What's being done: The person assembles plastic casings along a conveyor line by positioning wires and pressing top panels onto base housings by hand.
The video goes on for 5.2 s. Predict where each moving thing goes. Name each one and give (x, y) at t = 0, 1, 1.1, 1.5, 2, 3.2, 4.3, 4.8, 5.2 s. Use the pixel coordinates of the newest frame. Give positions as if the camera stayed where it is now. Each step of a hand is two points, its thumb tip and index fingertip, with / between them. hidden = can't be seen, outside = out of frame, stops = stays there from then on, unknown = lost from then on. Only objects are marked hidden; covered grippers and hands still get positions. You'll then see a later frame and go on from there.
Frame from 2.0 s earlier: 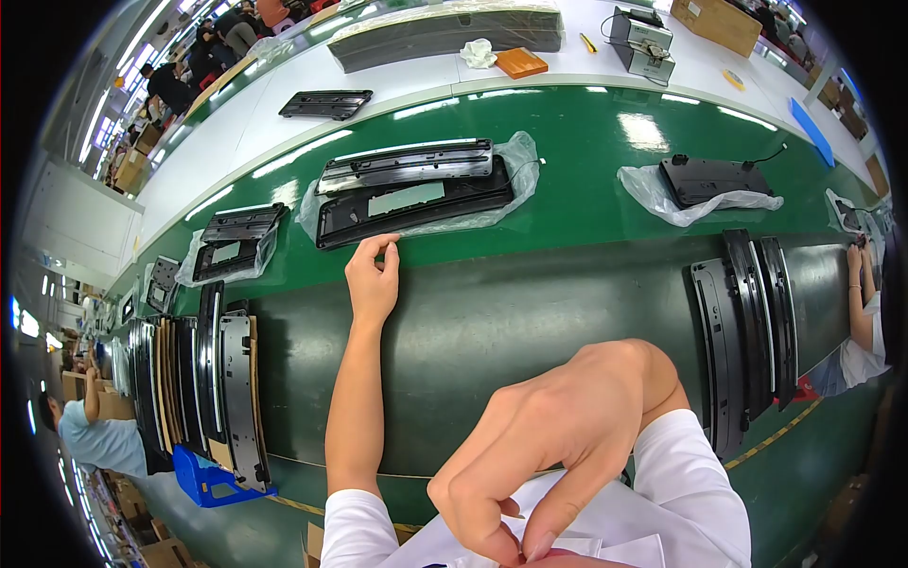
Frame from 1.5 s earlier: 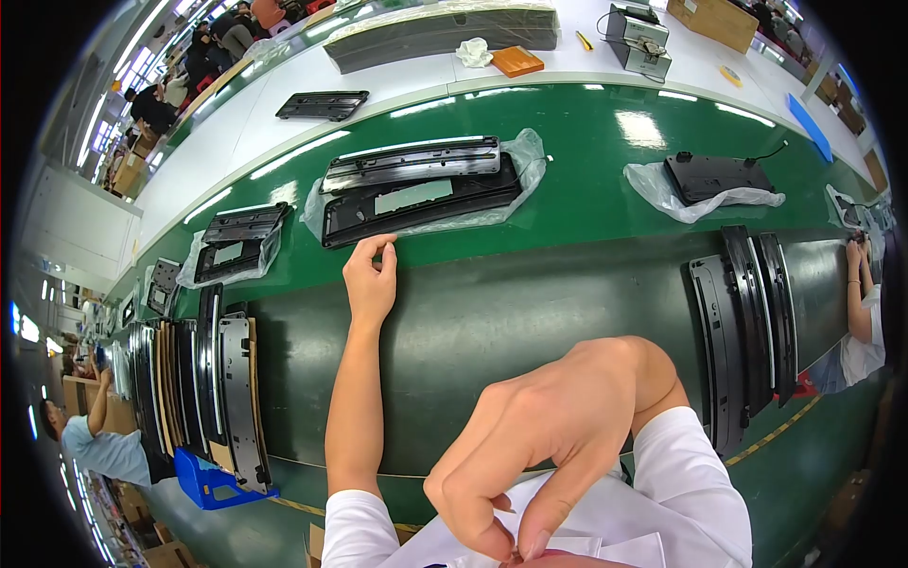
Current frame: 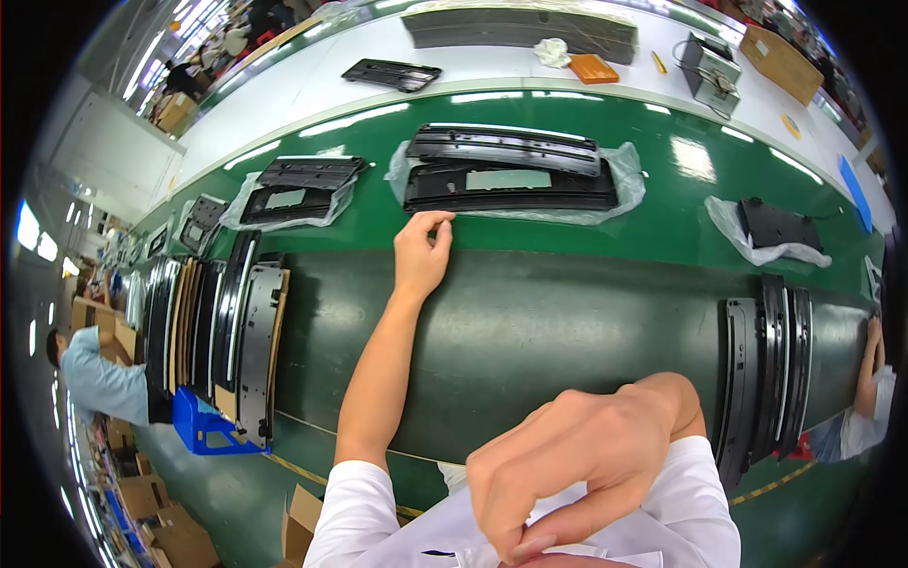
black plastic top panel: (504, 148) (504, 148) (504, 148) (504, 148) (504, 148) (504, 148) (547, 144) (570, 148) (557, 118)
black base housing with wire: (511, 187) (511, 187) (511, 187) (511, 187) (511, 187) (511, 187) (511, 187) (569, 189) (562, 187)
left hand: (446, 222)/(450, 217) (438, 225)/(444, 218) (438, 226)/(442, 219) (433, 227)/(439, 220) (428, 227)/(433, 222) (412, 231)/(418, 225) (495, 152)/(505, 135) (483, 157)/(509, 136) (487, 120)/(489, 114)
right hand: (524, 550)/(516, 547) (489, 555)/(468, 559) (483, 557)/(458, 560) (469, 559)/(449, 560) (436, 546)/(425, 548) (385, 552)/(370, 549) (638, 168)/(646, 166) (659, 201)/(665, 192) (662, 201)/(656, 185)

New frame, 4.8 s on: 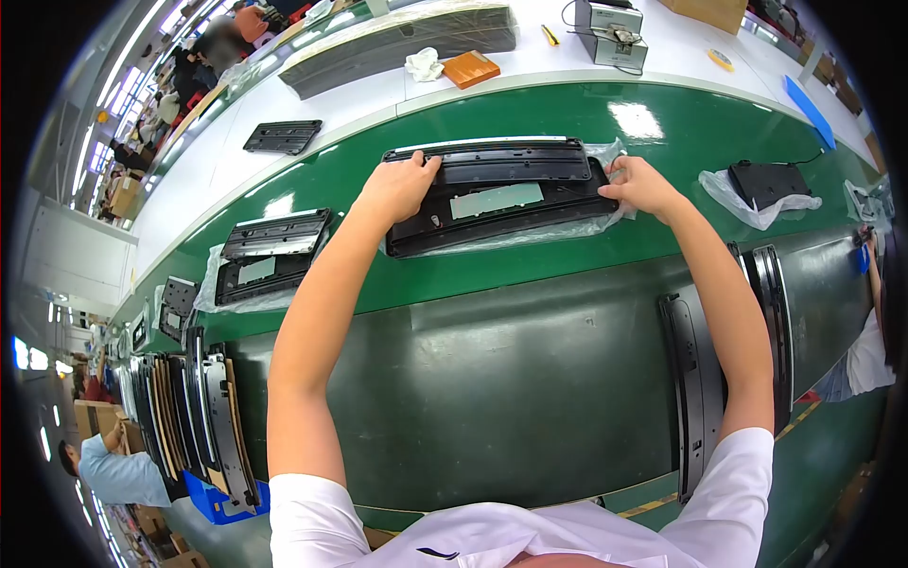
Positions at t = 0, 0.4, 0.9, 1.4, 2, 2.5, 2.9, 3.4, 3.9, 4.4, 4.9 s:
black plastic top panel: (494, 162) (472, 134) (328, 151) (424, 196) (369, 129) (383, 151) (384, 150) (462, 121) (540, 148) (548, 157) (563, 176)
black base housing with wire: (499, 209) (493, 207) (489, 216) (483, 266) (509, 220) (518, 214) (546, 218) stops
left hand: (408, 191)/(431, 162) (402, 151)/(404, 145) (312, 227)/(311, 226) (316, 226)/(325, 207) (394, 201)/(357, 114) (397, 221)/(367, 143) (399, 226)/(372, 147) (440, 200)/(429, 113) (462, 185)/(500, 118) (481, 194)/(516, 135) (505, 214)/(525, 160)
right hand: (603, 191)/(608, 179) (605, 191)/(596, 174) (599, 198)/(583, 179) (491, 173)/(503, 186) (574, 197)/(581, 182) (587, 181)/(585, 171) (621, 180)/(620, 165) (602, 129)/(599, 132) (601, 136)/(599, 132) (605, 146)/(600, 125) (605, 167)/(605, 157)

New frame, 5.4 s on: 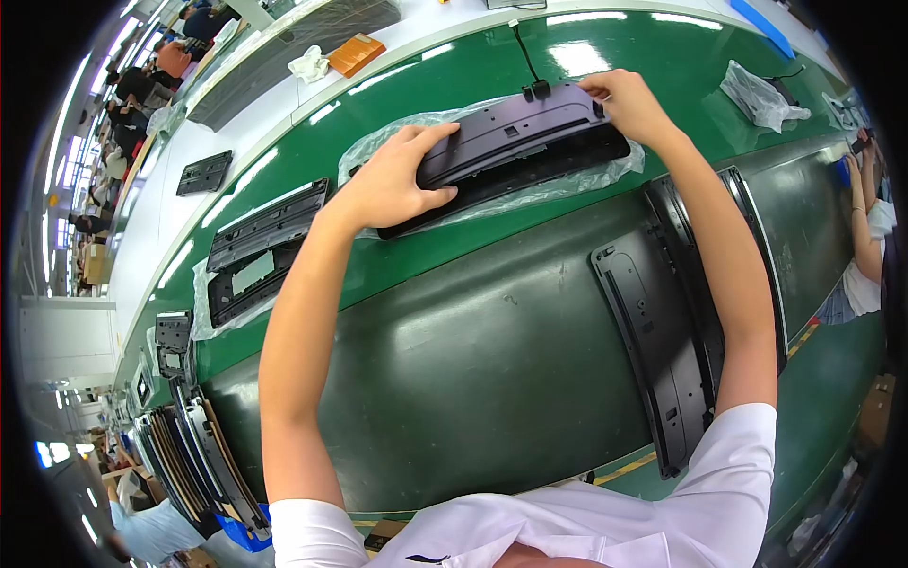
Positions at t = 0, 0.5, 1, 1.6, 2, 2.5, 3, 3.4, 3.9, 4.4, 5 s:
black plastic top panel: (490, 138) (511, 149) (525, 148) (482, 145) (505, 135) (502, 172) (469, 181) (217, 394) stops
black base housing with wire: (511, 176) hidden hidden (503, 157) (521, 149) hidden hidden hidden hidden hidden hidden
black plastic top panel: (267, 223) (267, 223) (267, 223) (267, 223) (267, 223) (267, 223) (267, 223) (343, 164) (259, 164) (169, 263) (180, 256)
black base housing with wire: (251, 278) (251, 278) (251, 278) (251, 278) (251, 278) (251, 278) (316, 240) (266, 272) (266, 272) (324, 221) (332, 224)
left hand: (450, 194)/(455, 129) (501, 193)/(499, 124) (451, 188)/(435, 139) (433, 152)/(419, 141) (450, 158)/(434, 149) (450, 212)/(445, 179) (242, 266)/(233, 251) (280, 211)/(275, 211) (215, 283)/(128, 265) (158, 309)/(146, 290) (167, 299)/(160, 293)
right hand: (585, 102)/(575, 88) (607, 111)/(611, 103) (612, 106)/(605, 100) (613, 99)/(613, 103) (626, 99)/(627, 104) (640, 102)/(637, 88) (511, 153)/(512, 113) (418, 162)/(403, 111) (165, 242)/(189, 199) (403, 185)/(434, 162) (418, 184)/(408, 186)

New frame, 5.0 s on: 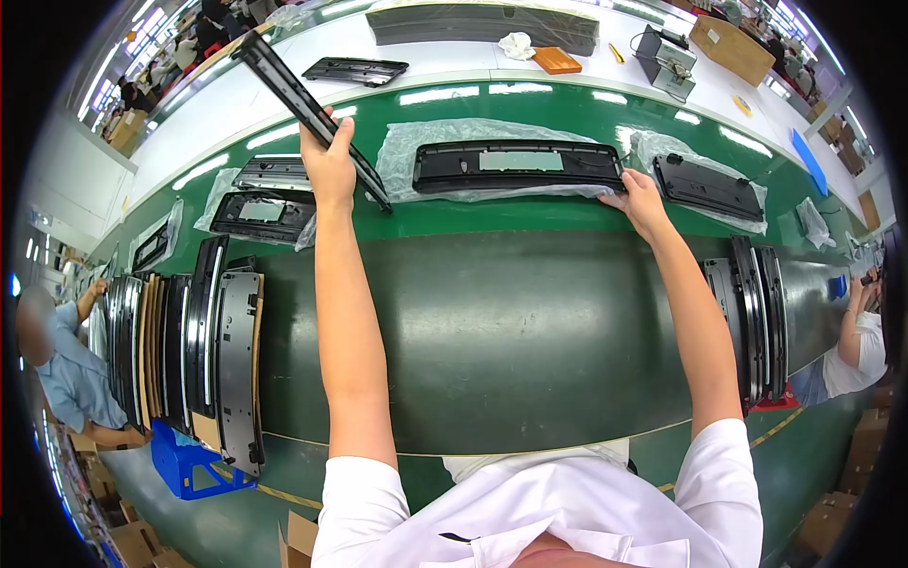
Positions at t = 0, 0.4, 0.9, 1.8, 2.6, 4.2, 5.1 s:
black plastic top panel: (312, 116) (311, 119) (340, 105) (421, 72) (616, 131) (622, 149) (618, 189)
black base housing with wire: (519, 166) (514, 195) (508, 192) (531, 200) (531, 200) (531, 200) hidden
left hand: (348, 118)/(332, 111) (336, 114)/(327, 109) (372, 119)/(357, 108) (429, 147)/(407, 106) (517, 156)/(543, 96) (554, 162)/(587, 117) (602, 214)/(595, 166)
right hand: (624, 172)/(607, 170) (622, 184)/(603, 184) (585, 183)/(586, 171) (629, 137)/(609, 132) (612, 140)/(610, 133) (634, 154)/(631, 145) (670, 170)/(662, 166)

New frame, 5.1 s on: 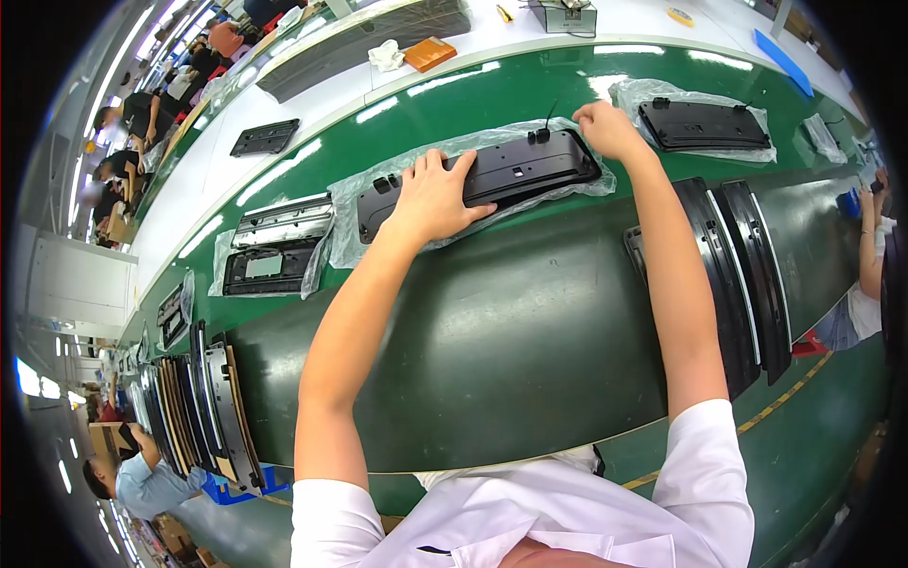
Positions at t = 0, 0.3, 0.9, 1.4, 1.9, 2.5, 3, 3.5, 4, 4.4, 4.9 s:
black plastic top panel: (480, 180) (470, 180) (453, 174) (447, 173) (466, 170) (472, 193) (427, 218) (428, 211) (302, 277) stops
black base housing with wire: hidden hidden (498, 186) (500, 172) (513, 169) hidden hidden hidden hidden hidden hidden
black plastic top panel: (284, 222) (284, 222) (284, 222) (284, 222) (284, 222) (284, 222) (284, 222) (284, 222) (284, 222) (273, 226) (195, 249)
left hand: (489, 208)/(470, 155) (510, 204)/(484, 150) (422, 197)/(407, 174) (425, 179)/(415, 169) (440, 180)/(429, 170) (461, 218)/(453, 192) (382, 289)/(380, 273) (381, 298)/(384, 289) (381, 298)/(384, 291) (374, 299)/(379, 292) (282, 274)/(260, 257)
right hand: (582, 118)/(576, 116) (571, 138)/(574, 125) (586, 127)/(584, 123) (593, 126)/(605, 133) (604, 123)/(620, 129) (621, 123)/(615, 115) (508, 158)/(510, 136) (514, 165)/(512, 137) (419, 163)/(405, 133) (349, 218)/(336, 172) (257, 182)/(280, 191)

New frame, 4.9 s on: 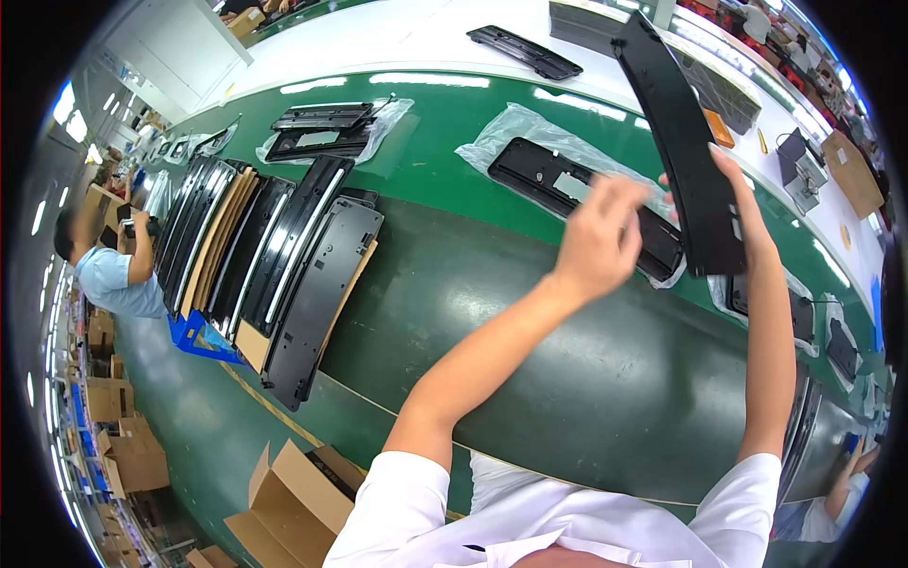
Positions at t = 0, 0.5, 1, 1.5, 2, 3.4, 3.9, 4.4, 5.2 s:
black plastic top panel: (685, 142) (676, 223) (420, 65) (511, 77) (522, 82) (549, 90) (669, 119) (757, 211) (754, 240)
black base housing with wire: (575, 196) (600, 203) (615, 207) (625, 220) (626, 214) (651, 235) stops
left hand: (635, 226)/(649, 197) (610, 223)/(649, 140) (512, 116)/(479, 80) (536, 141)/(501, 93) (544, 146)/(513, 100) (579, 173)/(557, 127) (638, 182)/(638, 120) (691, 206)/(733, 171) (700, 230)/(723, 198)
right hand: (708, 148)/(675, 155) (716, 220)/(682, 233) (700, 251)/(711, 236) (715, 243)/(717, 231) (696, 219)/(702, 207) (735, 219)/(737, 217) (757, 208)/(751, 200) (761, 230)/(761, 225) (753, 258)/(760, 246)

